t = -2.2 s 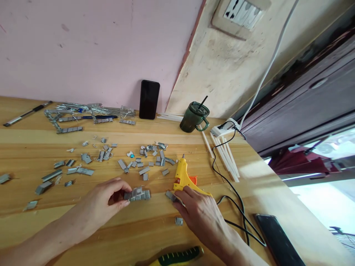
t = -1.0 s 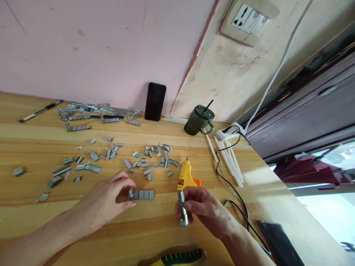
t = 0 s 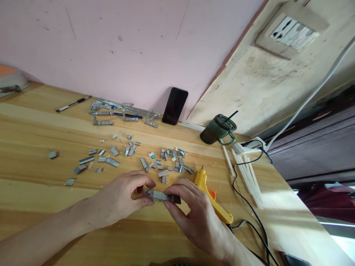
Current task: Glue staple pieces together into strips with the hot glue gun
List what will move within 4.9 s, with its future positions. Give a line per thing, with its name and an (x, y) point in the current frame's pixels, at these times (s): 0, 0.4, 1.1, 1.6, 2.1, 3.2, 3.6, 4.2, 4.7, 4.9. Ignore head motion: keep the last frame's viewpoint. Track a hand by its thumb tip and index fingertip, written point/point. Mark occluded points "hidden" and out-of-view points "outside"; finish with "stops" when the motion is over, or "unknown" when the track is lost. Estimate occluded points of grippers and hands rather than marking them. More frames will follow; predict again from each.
segmented staple strip with upright end: (152, 195) (152, 196) (155, 199) (159, 202) (157, 200) (159, 199) (159, 198) stops
long flat staple strip: (165, 197) (164, 195) (162, 195) (163, 195) (162, 194) (165, 193) (176, 194) (182, 197) (176, 196) (181, 193)
right hand: (168, 199)/(163, 197) (166, 198)/(162, 196) (164, 198)/(163, 192) (171, 188)/(168, 187) (164, 203)/(160, 195) (169, 198)/(164, 195) (183, 193)/(176, 200) (188, 197)/(184, 202) (180, 199)/(178, 199) (187, 198)/(183, 197)

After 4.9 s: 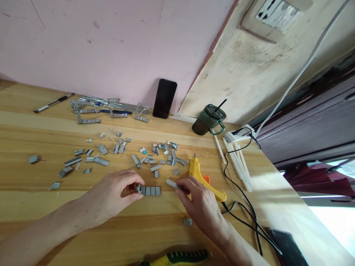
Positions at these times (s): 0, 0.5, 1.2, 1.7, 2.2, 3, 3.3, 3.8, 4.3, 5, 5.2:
segmented staple strip with upright end: (150, 191) (149, 190) (149, 190) (150, 195) (151, 196) (151, 196) (147, 195) (145, 197) (149, 199) (153, 199) (153, 199)
long flat staple strip: (174, 185) (175, 184) (173, 187) (171, 190) (177, 195) (175, 200) (161, 198) (154, 196) (153, 196) (155, 192) (154, 192)
left hand: (138, 190)/(142, 189) (136, 192)/(143, 187) (133, 192)/(137, 191) (133, 195)/(135, 197) (134, 196)/(137, 197) (139, 200)/(141, 191) (137, 197)/(141, 194) (139, 196)/(141, 197) (142, 192)/(143, 198) (143, 189)/(143, 194) (141, 188)/(144, 192)
right hand: (179, 189)/(175, 189) (180, 188)/(177, 188) (178, 190)/(176, 191) (175, 195)/(173, 195) (180, 194)/(177, 198) (177, 203)/(173, 199) (169, 203)/(162, 200) (161, 199)/(152, 199) (158, 197)/(152, 198) (168, 190)/(165, 182) (181, 178)/(177, 176)

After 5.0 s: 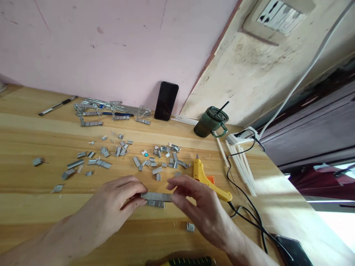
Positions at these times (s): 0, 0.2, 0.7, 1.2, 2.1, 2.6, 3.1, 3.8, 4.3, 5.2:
segmented staple strip with upright end: (155, 204) (155, 204) (156, 204) (156, 206) (155, 204) (155, 202) (154, 202) (153, 201) (148, 200) (148, 198)
long flat staple strip: (157, 197) (156, 196) (156, 197) (157, 200) (157, 199) (170, 196) (181, 194) (177, 194) hidden hidden
left hand: (144, 193)/(145, 198) (143, 192)/(146, 196) (145, 193)/(147, 193) (145, 192)/(149, 193) (144, 194)/(149, 194) (146, 196)/(151, 195) (142, 197)/(148, 197) (141, 196)/(147, 194) (140, 198)/(143, 198) (138, 201)/(139, 199)
right hand: (171, 195)/(167, 187) (184, 183)/(179, 180) (167, 204)/(163, 199) (167, 210)/(164, 207) (168, 209)/(163, 198) (175, 199)/(170, 196) (186, 198)/(180, 195) (182, 202)/(181, 196) (142, 203)/(141, 194) (146, 200)/(143, 202)

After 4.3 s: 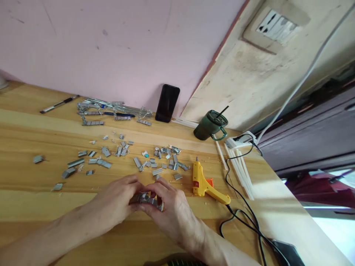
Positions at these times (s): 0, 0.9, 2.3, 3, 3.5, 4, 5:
left hand: (140, 199)/(142, 199) (137, 201)/(139, 200) (137, 202)/(139, 201) (138, 198)/(141, 199) (135, 196)/(141, 192) (136, 197)/(140, 196) (134, 194)/(136, 197)
right hand: (141, 204)/(141, 194) (145, 201)/(142, 202) (150, 204)/(145, 203) (167, 204)/(163, 201) (168, 201)/(165, 198) (150, 203)/(148, 198) (145, 197)/(143, 198)

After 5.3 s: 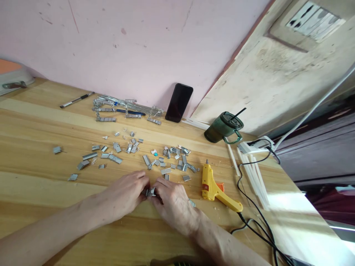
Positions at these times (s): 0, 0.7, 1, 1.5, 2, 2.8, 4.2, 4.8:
segmented staple strip with upright end: (151, 193) (155, 193) (157, 193) (158, 194) (159, 195) (157, 192) (155, 190) (158, 192)
left hand: (143, 191)/(145, 194) (143, 193)/(147, 193) (146, 193)/(149, 195) (145, 191)/(146, 197) (144, 190)/(150, 193) (143, 188)/(145, 190) (140, 188)/(145, 186) (144, 189)/(142, 192)
right hand: (153, 195)/(151, 197) (153, 199)/(154, 194) (160, 197)/(157, 188) (162, 199)/(162, 189) (172, 204)/(171, 195) (182, 213)/(179, 203) (165, 238)/(163, 234) (166, 236)/(165, 233)

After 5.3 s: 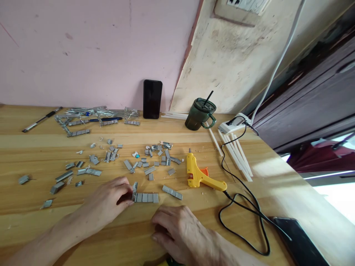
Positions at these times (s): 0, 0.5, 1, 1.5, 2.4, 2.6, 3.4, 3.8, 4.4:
small square staple block: hidden hidden (187, 222) (178, 210) (167, 224) (165, 236) (162, 240) stops
left hand: (129, 197)/(130, 202) (128, 200)/(134, 197) stops
right hand: (157, 238)/(156, 235) (156, 238)/(154, 235) (185, 200)/(188, 209) (181, 214)/(179, 215) (170, 228)/(167, 227) (168, 242)/(169, 236) (173, 195)/(171, 191) (174, 195)/(170, 196) (179, 189)/(176, 198)

